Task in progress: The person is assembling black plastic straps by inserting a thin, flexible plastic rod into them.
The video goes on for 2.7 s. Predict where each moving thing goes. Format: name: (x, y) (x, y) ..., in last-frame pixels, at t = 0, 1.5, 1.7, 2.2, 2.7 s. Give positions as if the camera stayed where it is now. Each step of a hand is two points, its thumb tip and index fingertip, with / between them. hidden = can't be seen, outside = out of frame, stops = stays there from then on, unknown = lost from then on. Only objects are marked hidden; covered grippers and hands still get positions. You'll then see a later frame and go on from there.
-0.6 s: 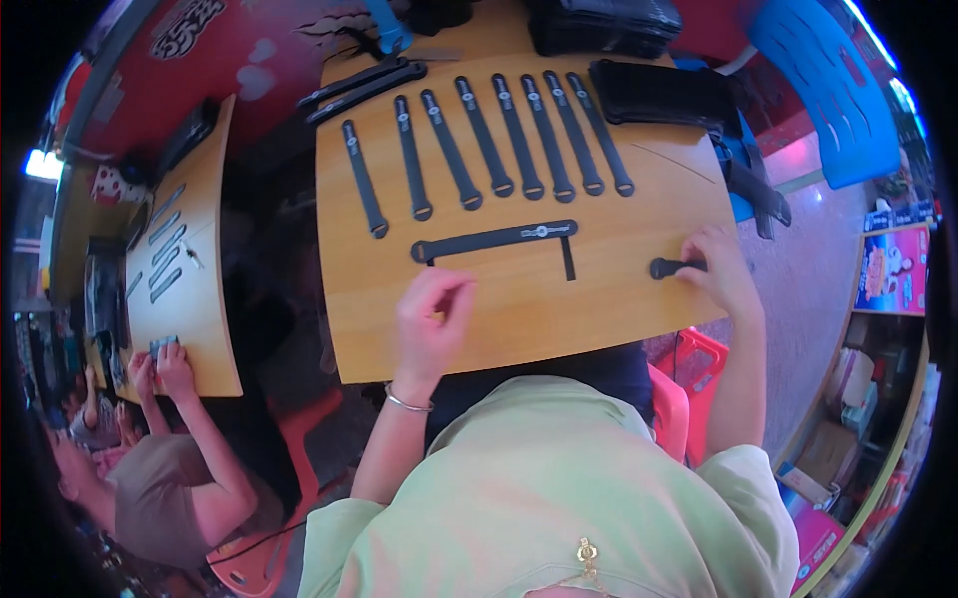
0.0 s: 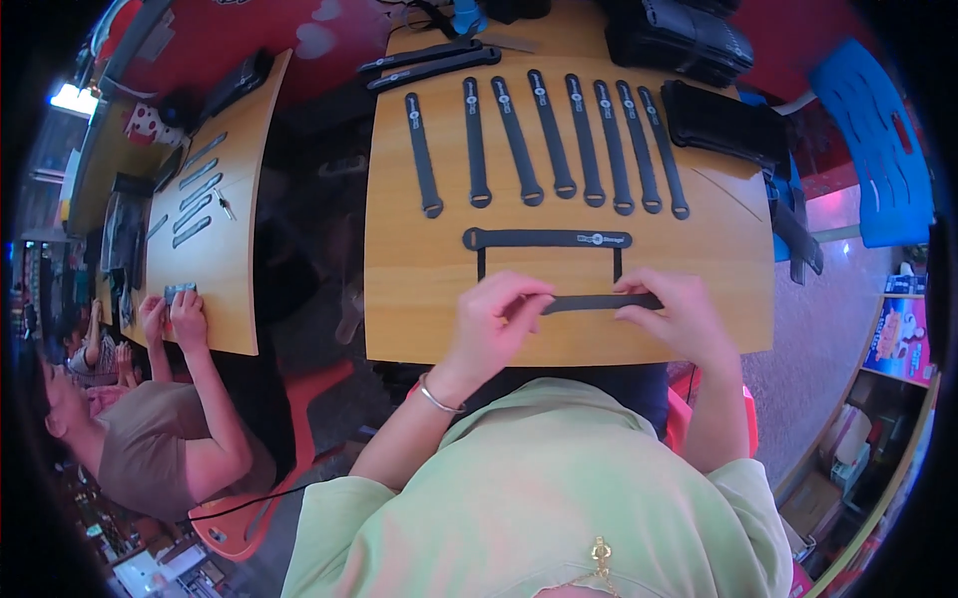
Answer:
black strap with white logo: (602, 302) (549, 250) stops
left hand: (545, 298)/(551, 289) (467, 247)/(465, 236) stops
right hand: (629, 310)/(634, 287) (639, 251)/(636, 235) stops

